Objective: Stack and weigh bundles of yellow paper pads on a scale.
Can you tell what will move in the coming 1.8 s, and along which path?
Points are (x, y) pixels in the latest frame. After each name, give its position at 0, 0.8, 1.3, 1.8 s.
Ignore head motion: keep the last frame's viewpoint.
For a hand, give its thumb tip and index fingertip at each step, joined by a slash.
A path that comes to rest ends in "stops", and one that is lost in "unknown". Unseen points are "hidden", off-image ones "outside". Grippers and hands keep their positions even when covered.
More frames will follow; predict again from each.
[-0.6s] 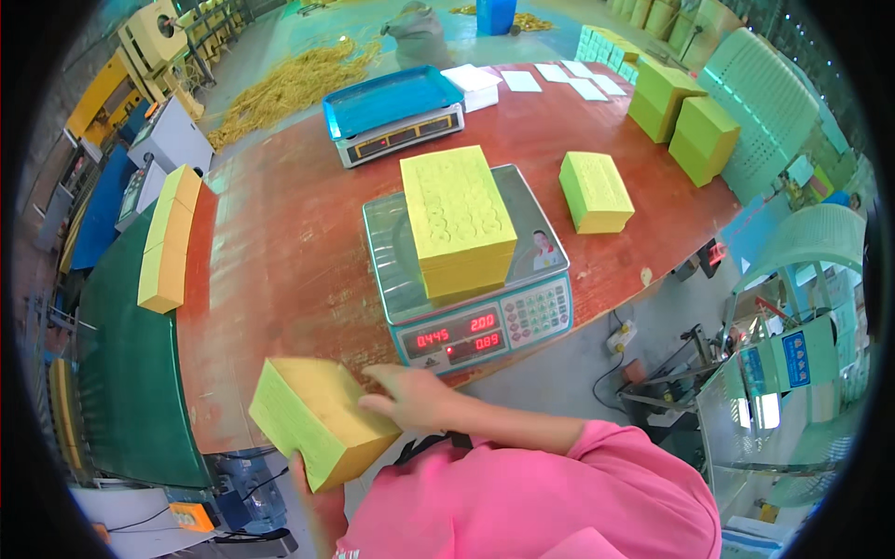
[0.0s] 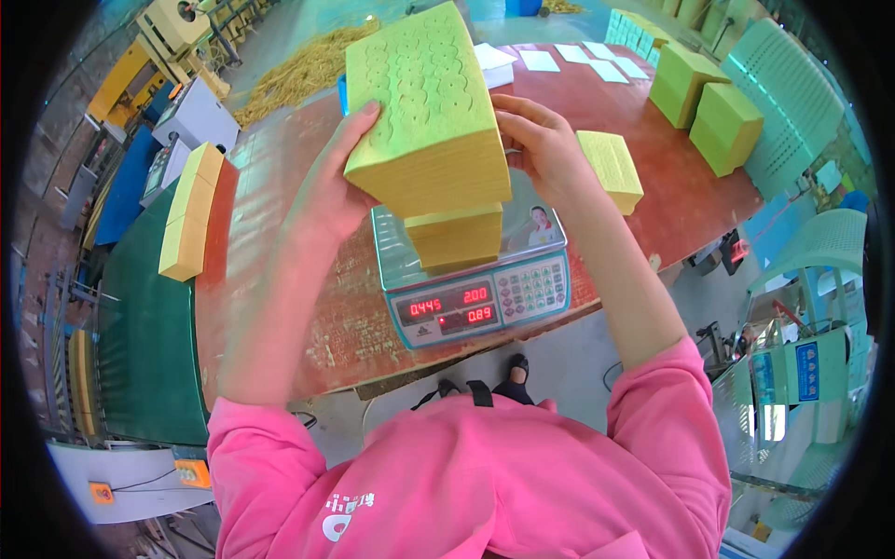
thick bundle of yellow paper pads: (427, 119) (434, 147) (428, 146) (429, 154)
left hand: (365, 108)/(395, 110) (396, 120)/(401, 132) (405, 166)/(412, 159) (270, 326)/(257, 321)
right hand: (497, 111)/(486, 102) (488, 143)/(478, 136) (491, 124)/(469, 123) (598, 201)/(581, 195)

